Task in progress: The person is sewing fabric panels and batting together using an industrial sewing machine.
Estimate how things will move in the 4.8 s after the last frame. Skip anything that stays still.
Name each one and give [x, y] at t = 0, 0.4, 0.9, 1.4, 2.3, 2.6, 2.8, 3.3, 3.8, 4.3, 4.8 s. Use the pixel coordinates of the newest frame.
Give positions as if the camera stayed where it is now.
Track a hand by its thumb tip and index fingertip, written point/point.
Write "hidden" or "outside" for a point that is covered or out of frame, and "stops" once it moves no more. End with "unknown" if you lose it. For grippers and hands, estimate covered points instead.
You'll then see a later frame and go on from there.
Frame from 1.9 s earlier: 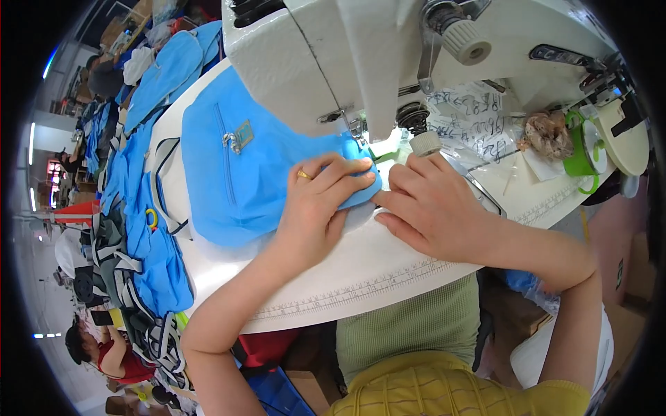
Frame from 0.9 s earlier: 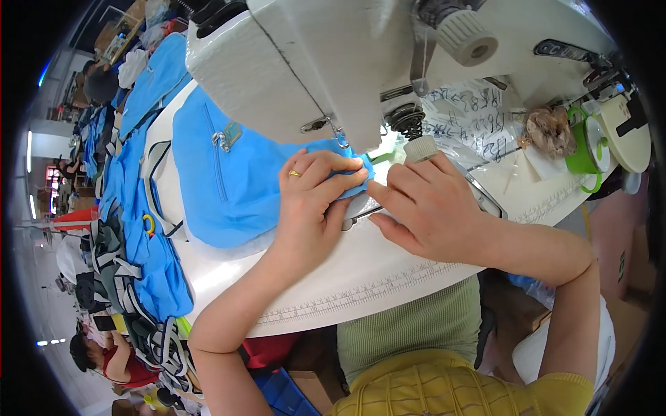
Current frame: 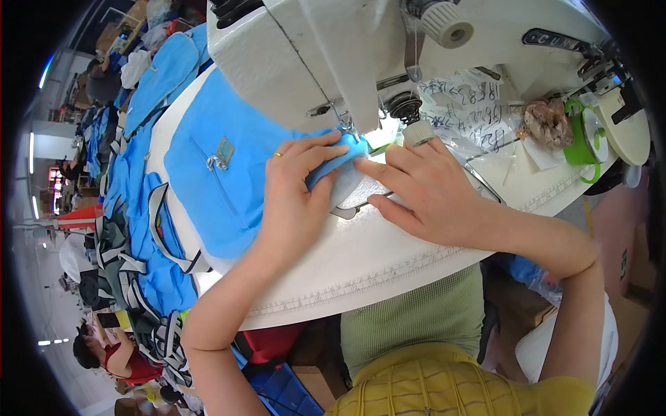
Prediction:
blue zippered bag panel with batting and strap: [241, 166] [240, 163] [239, 160] [245, 189] [252, 195] [268, 219] [272, 223] [271, 225] [285, 234] [287, 235] [294, 232]
left hand: [330, 174]/[342, 152] [327, 174]/[350, 158] [318, 171]/[350, 156] [329, 180]/[348, 156] [337, 173]/[358, 153] [346, 174]/[353, 153] [343, 166]/[339, 158] [354, 183]/[358, 163] [348, 162]/[353, 154] [347, 168]/[355, 150] [357, 201]/[358, 165]
right hand: [381, 205]/[368, 167] [378, 202]/[366, 171] [377, 203]/[363, 175] [374, 199]/[365, 168] [376, 198]/[360, 179] [377, 195]/[374, 178] [370, 197]/[371, 184] [377, 201]/[380, 195] [378, 194]/[373, 168] [379, 196]/[378, 171] [393, 218]/[387, 199]

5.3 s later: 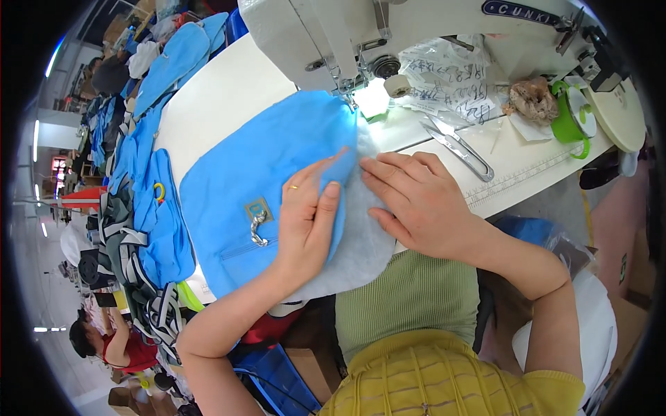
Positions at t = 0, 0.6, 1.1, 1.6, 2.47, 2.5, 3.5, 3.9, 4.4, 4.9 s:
blue zippered bag panel with batting and strap: [281, 196] [284, 194] [286, 187] [281, 178] [286, 187] [288, 186] [280, 180] [272, 163] [271, 154] [270, 149]
left hand: [335, 183]/[347, 165] [351, 169]/[367, 150] [354, 162]/[369, 142] [369, 198]/[358, 169] [384, 238]/[376, 218] [384, 242]/[377, 221] [359, 167]/[365, 145] [357, 148]/[362, 131] [253, 182]/[235, 156] [335, 136]/[337, 120]
right hand: [378, 214]/[370, 177] [384, 222]/[374, 194] [396, 206]/[389, 184] [397, 219]/[392, 195] [402, 223]/[400, 207] [404, 221]/[403, 205] [389, 217]/[385, 205] [383, 191]/[376, 180] [383, 176]/[370, 163] [381, 178]/[368, 164]

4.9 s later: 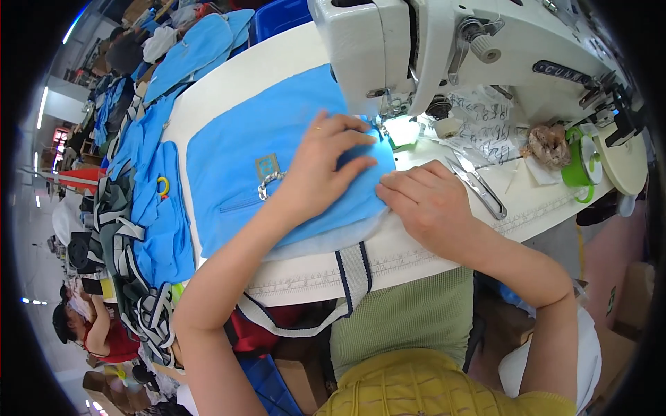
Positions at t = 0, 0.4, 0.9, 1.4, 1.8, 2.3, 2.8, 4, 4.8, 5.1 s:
blue zippered bag panel with batting and strap: [289, 162] [295, 186] stops
small white label: hidden hidden hidden hidden hidden hidden [434, 165] [348, 139] [355, 155] [366, 157]
left hand: [356, 158]/[360, 141] [372, 199]/[382, 175] [371, 204]/[381, 182] [432, 176]/[447, 168] [440, 144]/[437, 136] [446, 137]/[438, 133] [435, 171]/[432, 159] [349, 126]/[344, 128] [339, 143]/[329, 131] [357, 167]/[367, 157]
right hand: [397, 206]/[387, 191] [402, 242]/[393, 224] [403, 251]/[394, 230] [400, 246]/[391, 230] [395, 243]/[385, 222] [393, 240]/[384, 223] [393, 239]/[385, 219] [395, 234]/[389, 217] [401, 239]/[386, 216] [401, 238]/[387, 215]

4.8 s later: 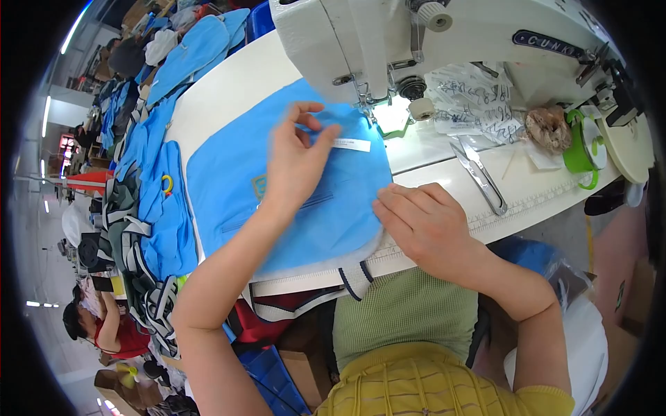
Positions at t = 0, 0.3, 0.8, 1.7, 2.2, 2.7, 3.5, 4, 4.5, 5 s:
blue zippered bag panel with batting and strap: [287, 181] [288, 180] [289, 178] [290, 176] [289, 173] [289, 165] [288, 167] [289, 169] [286, 166] [283, 155]
small white label: [351, 145] [360, 145] [369, 130] [360, 122] [348, 116] [347, 108] [345, 109] [344, 108] [348, 106] hidden
left hand: [334, 133]/[324, 122] [351, 156]/[361, 146] [367, 140]/[369, 131] [365, 131]/[365, 121] [367, 209]/[360, 173] [350, 223]/[355, 202] [357, 198]/[351, 194] [371, 214]/[365, 194] [369, 214]/[381, 188] [366, 186]/[378, 160]
right hand: [397, 227]/[381, 204] [397, 226]/[382, 203] [397, 226]/[382, 204] [399, 226]/[384, 202] [395, 214]/[386, 190] [395, 210]/[390, 181] [400, 215]/[388, 198] [388, 213]/[386, 186] [410, 219]/[395, 194] [409, 187]/[395, 165]

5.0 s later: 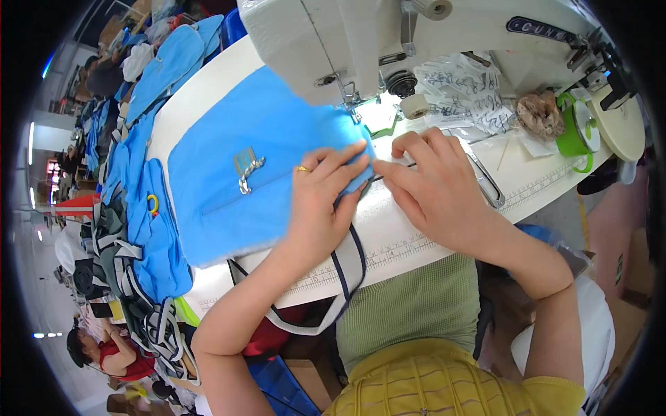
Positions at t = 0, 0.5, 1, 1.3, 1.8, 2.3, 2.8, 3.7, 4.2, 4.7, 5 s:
blue zippered bag panel with batting and strap: [266, 164] [266, 163] [265, 157] [261, 152] [259, 153] [259, 163] [256, 174] [262, 187] [278, 211] stops
left hand: [355, 188]/[366, 161] [347, 182]/[363, 156] [349, 181]/[365, 153] [344, 164]/[355, 138] [336, 166]/[352, 144] [342, 162]/[357, 137] [327, 162]/[345, 147] [340, 163]/[356, 146] [350, 160]/[362, 137] [346, 346]/[346, 284] [290, 288]/[281, 268]
right hand: [400, 186]/[384, 165] [394, 190]/[374, 169] [394, 186]/[378, 167] [387, 171]/[371, 150] [387, 176]/[370, 158] [390, 171]/[372, 152] [389, 171]/[365, 154] [394, 166]/[371, 155] [403, 155]/[382, 142] [457, 231]/[453, 192] [461, 202]/[459, 166]

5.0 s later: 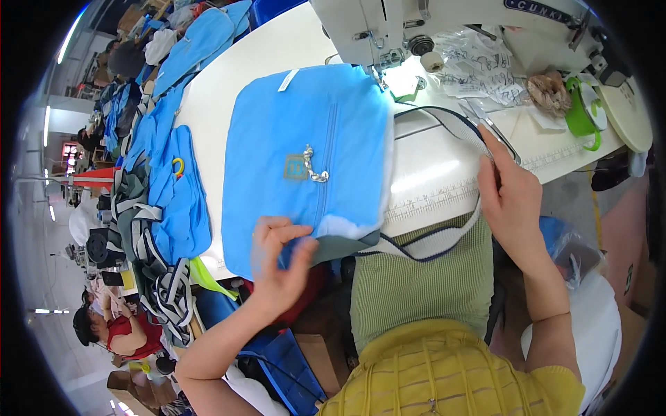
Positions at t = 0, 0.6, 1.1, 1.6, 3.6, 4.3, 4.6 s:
blue zippered bag panel with batting and strap: [308, 168] [289, 156] [317, 177] [322, 181] [320, 182] [332, 184] [333, 183]
small white label: [288, 80] [282, 98] [286, 91] [292, 90] [290, 82] [287, 100] [289, 99]
left hand: [311, 245]/[305, 221] [270, 223]/[275, 207] [346, 265]/[339, 262] [373, 270]/[354, 264] [368, 125]/[384, 112] [368, 116]/[373, 104] [373, 124]/[382, 111]
right hand: [478, 167]/[475, 133] [409, 171]/[409, 137] [339, 299]/[340, 297] [315, 306]/[308, 303] [403, 199]/[388, 189] [403, 168]/[386, 128] [406, 170]/[390, 137]

